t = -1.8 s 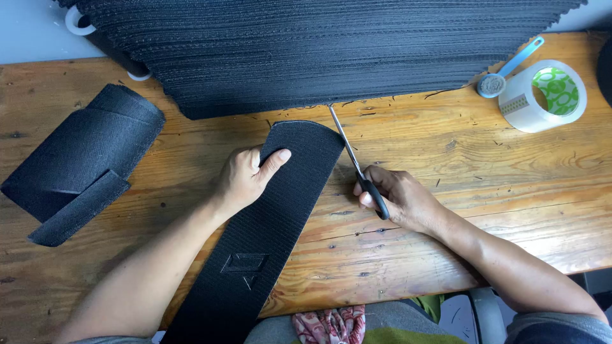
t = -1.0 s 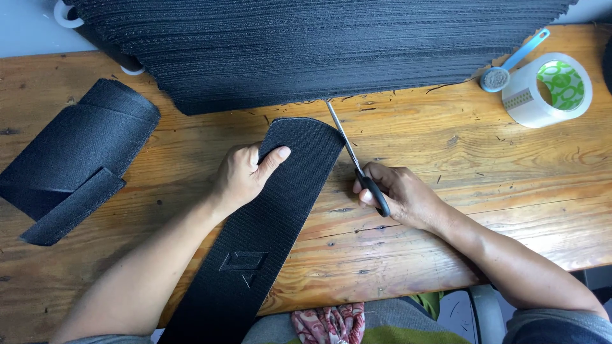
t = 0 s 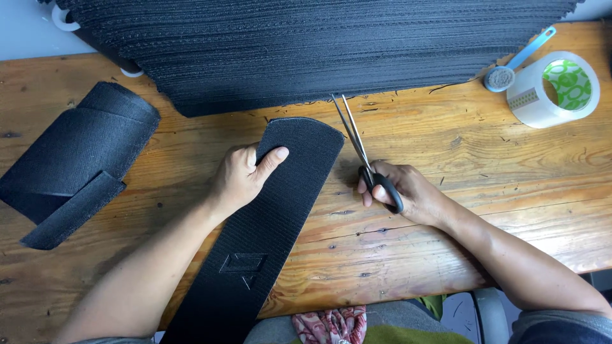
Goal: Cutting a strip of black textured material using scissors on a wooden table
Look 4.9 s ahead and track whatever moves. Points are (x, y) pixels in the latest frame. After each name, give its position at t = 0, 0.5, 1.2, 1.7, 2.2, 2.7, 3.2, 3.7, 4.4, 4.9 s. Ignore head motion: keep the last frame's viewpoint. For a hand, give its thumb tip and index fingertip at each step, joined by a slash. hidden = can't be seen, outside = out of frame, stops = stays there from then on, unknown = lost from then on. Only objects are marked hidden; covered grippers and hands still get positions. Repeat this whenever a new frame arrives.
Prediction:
right hand: (367, 185)/(367, 194) (366, 189)/(367, 200) (366, 189)/(364, 198) (366, 190)/(364, 197) (360, 192)/(365, 199) (355, 197)/(365, 194) (357, 193)/(365, 195) (356, 189)/(365, 192) (355, 196)/(363, 194) (359, 192)/(365, 194)

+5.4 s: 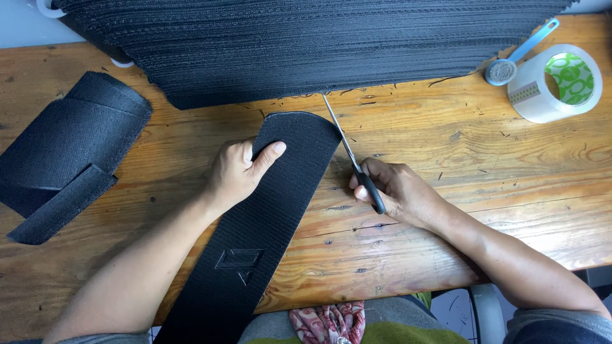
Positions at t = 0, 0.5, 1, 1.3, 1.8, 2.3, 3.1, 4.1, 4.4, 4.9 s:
black-handled scissors: (356, 163) (355, 162) (366, 156) (359, 162) (355, 162) stops

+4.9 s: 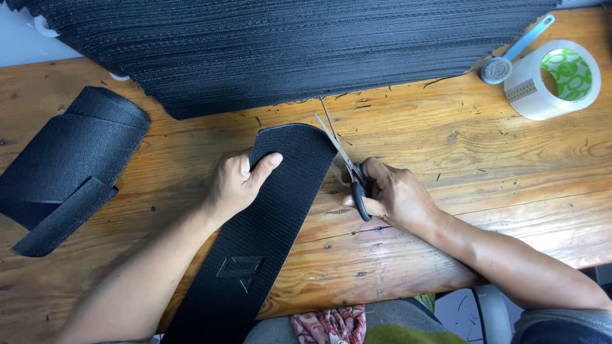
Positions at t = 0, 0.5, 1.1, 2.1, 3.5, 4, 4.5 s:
black-handled scissors: (350, 167) (349, 166) (350, 164) (352, 161) (389, 126) (382, 127) (379, 128)
left hand: (273, 159)/(259, 177) (273, 155)/(263, 171) (274, 156)/(260, 172) (276, 156)/(258, 176) (285, 164)/(264, 179) (290, 160)/(254, 184) (291, 159)/(254, 182)
right hand: (346, 201)/(364, 186) (347, 199)/(365, 183) (349, 199)/(367, 182) (351, 192)/(368, 177) (408, 146)/(412, 123) (401, 152)/(410, 123) (393, 152)/(399, 130)

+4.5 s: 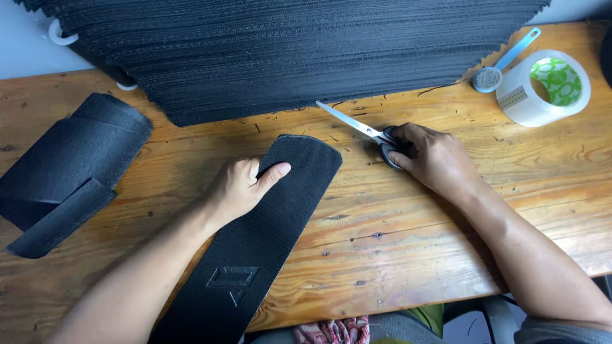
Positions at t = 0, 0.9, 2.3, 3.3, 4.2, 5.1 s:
left hand: (289, 162)/(252, 185) (283, 159)/(248, 186) (284, 167)/(255, 184) (286, 168)/(266, 184) (287, 165)/(254, 189) (290, 168)/(254, 191)
right hand: (391, 158)/(395, 137) (407, 157)/(413, 130) (407, 152)/(406, 137) (398, 157)/(406, 146) (336, 171)/(334, 159) (328, 165)/(328, 186)

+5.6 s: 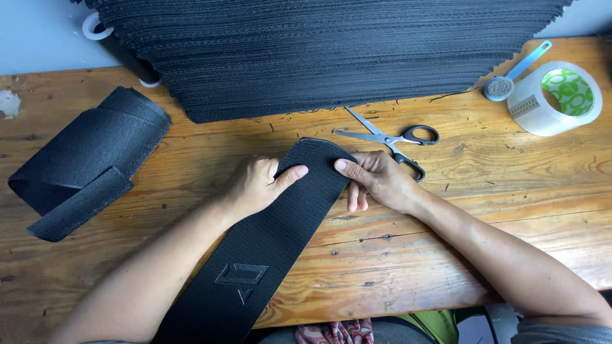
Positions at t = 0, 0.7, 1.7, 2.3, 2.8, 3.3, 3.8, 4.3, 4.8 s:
left hand: (305, 167)/(267, 186) (301, 160)/(273, 184) (291, 155)/(295, 172) (301, 171)/(302, 181) (305, 170)/(301, 186) (309, 170)/(274, 191) (308, 171)/(272, 191) (308, 175)/(270, 183) (305, 174)/(266, 181)
right hand: (340, 166)/(335, 183) (342, 168)/(335, 182) (340, 168)/(338, 188) (340, 169)/(346, 193) (336, 174)/(343, 199) (337, 172)/(343, 199) (337, 171)/(348, 198) (390, 153)/(387, 144) (409, 147)/(410, 142)

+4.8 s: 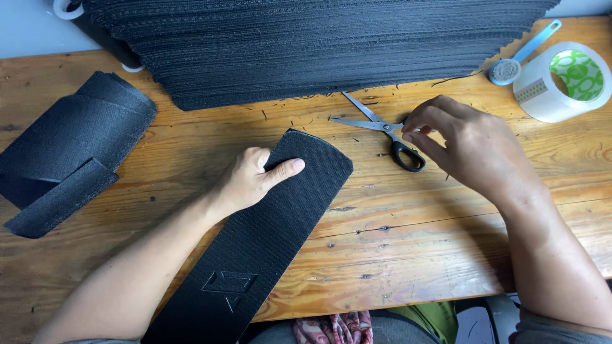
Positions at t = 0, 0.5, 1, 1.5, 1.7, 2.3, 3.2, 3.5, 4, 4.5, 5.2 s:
black-handled scissors: (389, 128) (389, 128) (389, 128) (389, 128) (389, 128) (390, 125) (398, 121) (400, 121) (387, 158) (385, 170) (379, 169)
right hand: (409, 135)/(410, 129) (351, 159)/(352, 161) (338, 167)/(344, 174) (406, 144)/(408, 123) (408, 156)/(415, 123) (416, 148)/(425, 122) (417, 147)/(420, 117) (413, 151)/(426, 121) (402, 195)/(410, 175) (405, 204)/(406, 201) (393, 206)/(404, 188)

